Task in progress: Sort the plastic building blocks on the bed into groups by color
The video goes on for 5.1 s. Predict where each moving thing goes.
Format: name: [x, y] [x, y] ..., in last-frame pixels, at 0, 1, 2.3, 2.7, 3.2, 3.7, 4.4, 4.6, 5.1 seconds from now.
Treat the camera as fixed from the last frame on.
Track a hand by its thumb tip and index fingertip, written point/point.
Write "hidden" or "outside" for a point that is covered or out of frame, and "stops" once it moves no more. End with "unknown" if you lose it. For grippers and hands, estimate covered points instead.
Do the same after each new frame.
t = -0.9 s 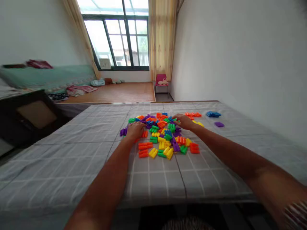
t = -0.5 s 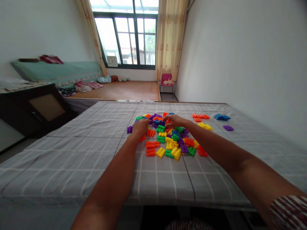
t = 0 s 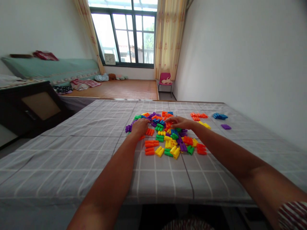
orange building block: [168, 125] [205, 115] stops
orange building block: [152, 144] [152, 144] [152, 144] [152, 144] [152, 144] [152, 144] [152, 144] [152, 144] [157, 118]
left hand: [147, 124]/[151, 122] [147, 125]/[150, 124] [147, 125]/[150, 124] [147, 125]/[150, 124] [148, 125]/[151, 125] [148, 126]/[151, 125] [140, 122]/[146, 119] [141, 122]/[146, 119] [152, 119]/[155, 117]
right hand: [171, 128]/[165, 123] [207, 118]/[202, 116] [205, 115]/[202, 113] [206, 115]/[202, 113] [208, 115]/[202, 112] [176, 123]/[173, 123] [155, 133]/[147, 131] [151, 138]/[144, 135] [160, 120]/[157, 114]

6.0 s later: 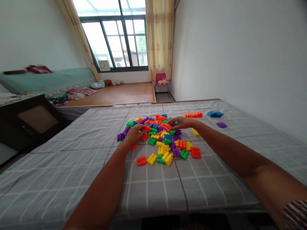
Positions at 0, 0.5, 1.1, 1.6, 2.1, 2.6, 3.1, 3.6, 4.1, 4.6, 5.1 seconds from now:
orange building block: [166, 127] [166, 125] [192, 114] [191, 116] hidden hidden hidden hidden hidden hidden hidden
orange building block: hidden [161, 117] [161, 117] [161, 117] [160, 118] [167, 121] [171, 119] [188, 114] stops
orange building block: hidden hidden hidden hidden hidden [158, 117] [158, 117] [158, 117] [158, 117] [158, 117] [168, 117]
left hand: [145, 131]/[147, 127] [145, 131]/[147, 128] [145, 131]/[147, 128] [145, 131]/[147, 129] [138, 128]/[141, 125] [139, 128]/[143, 126] [139, 130]/[144, 128] [140, 130]/[143, 128] [134, 125]/[137, 123] [130, 128]/[133, 126] [130, 128]/[133, 126]
right hand: [173, 130]/[167, 124] [173, 126]/[168, 120] [194, 115]/[192, 111] [193, 113]/[189, 108] [163, 120]/[164, 118] [171, 120]/[165, 120] [173, 121]/[168, 116] [189, 115]/[184, 110] [183, 113]/[179, 109] [161, 117]/[158, 116] [167, 120]/[167, 119]

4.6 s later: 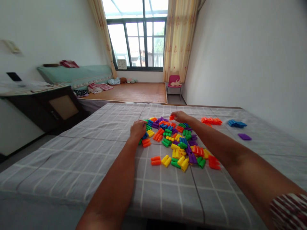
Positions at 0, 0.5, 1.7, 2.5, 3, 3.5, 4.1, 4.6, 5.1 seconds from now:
orange building block: [172, 118] [183, 119] [227, 116] [206, 116] [196, 119] [199, 120] stops
right hand: [175, 118]/[172, 117] [181, 122]/[181, 121] [227, 119]/[225, 115] [207, 118]/[203, 113] [197, 122]/[195, 118] [219, 166]/[201, 144] [177, 128]/[175, 125] [172, 122]/[170, 122] [172, 132]/[170, 132]

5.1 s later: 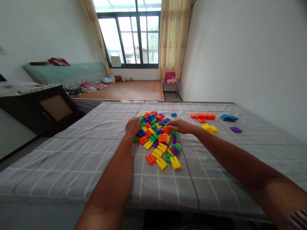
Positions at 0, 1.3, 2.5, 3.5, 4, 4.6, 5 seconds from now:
orange building block: [167, 129] [196, 119] stops
orange building block: hidden [159, 117] [152, 114] [175, 121] [209, 118] [202, 119] [206, 121]
left hand: [141, 118]/[141, 122] [140, 119]/[140, 121] [142, 122]/[144, 121] [145, 121]/[146, 119] [148, 121]/[149, 121] [150, 125]/[152, 122] [139, 118]/[140, 120]
right hand: [168, 128]/[166, 128] [195, 121]/[192, 118] [154, 115]/[152, 113] [176, 124]/[175, 120] [212, 120]/[210, 117] [201, 121]/[198, 120] [178, 159]/[165, 138]

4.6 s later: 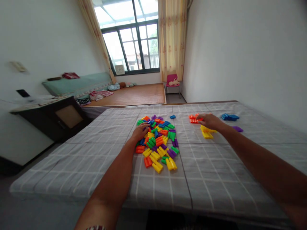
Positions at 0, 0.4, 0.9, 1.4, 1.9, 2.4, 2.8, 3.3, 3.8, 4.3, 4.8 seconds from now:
orange building block: hidden hidden hidden [165, 135] [165, 135] [170, 134] [175, 133] [181, 125] [217, 120] [211, 120] [215, 123]
left hand: [149, 128]/[151, 126] [139, 122]/[140, 124] [147, 117]/[150, 118] [152, 115]/[155, 117] [155, 127]/[156, 123] [170, 134]/[168, 132] [174, 136]/[176, 127] [168, 129]/[169, 123] [144, 126]/[146, 124] [149, 128]/[151, 126] [147, 129]/[149, 128]
right hand: [200, 122]/[197, 121] [174, 161]/[162, 141] [159, 147]/[154, 137] [174, 132]/[169, 128] [179, 133]/[175, 132] [181, 132]/[177, 131] [177, 136]/[174, 130] [184, 129]/[183, 123] [215, 123]/[214, 119] [210, 119]/[205, 115] [163, 139]/[160, 137]

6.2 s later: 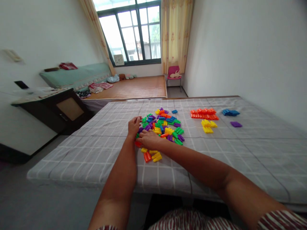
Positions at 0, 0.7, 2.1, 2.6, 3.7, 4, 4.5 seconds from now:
orange building block: [139, 142] [180, 110] [193, 108] stops
blue building block: hidden [177, 124] [177, 124] [177, 124] [191, 114] [232, 109] [245, 112]
left hand: [140, 118]/[142, 118] [142, 119]/[143, 119] [143, 120]/[144, 120] [152, 127]/[153, 124] stops
right hand: [139, 145]/[139, 143] [180, 109]/[180, 110] [191, 110]/[191, 107] [176, 124]/[175, 122] [188, 118]/[186, 113] [228, 112]/[229, 106] [245, 115]/[242, 109]

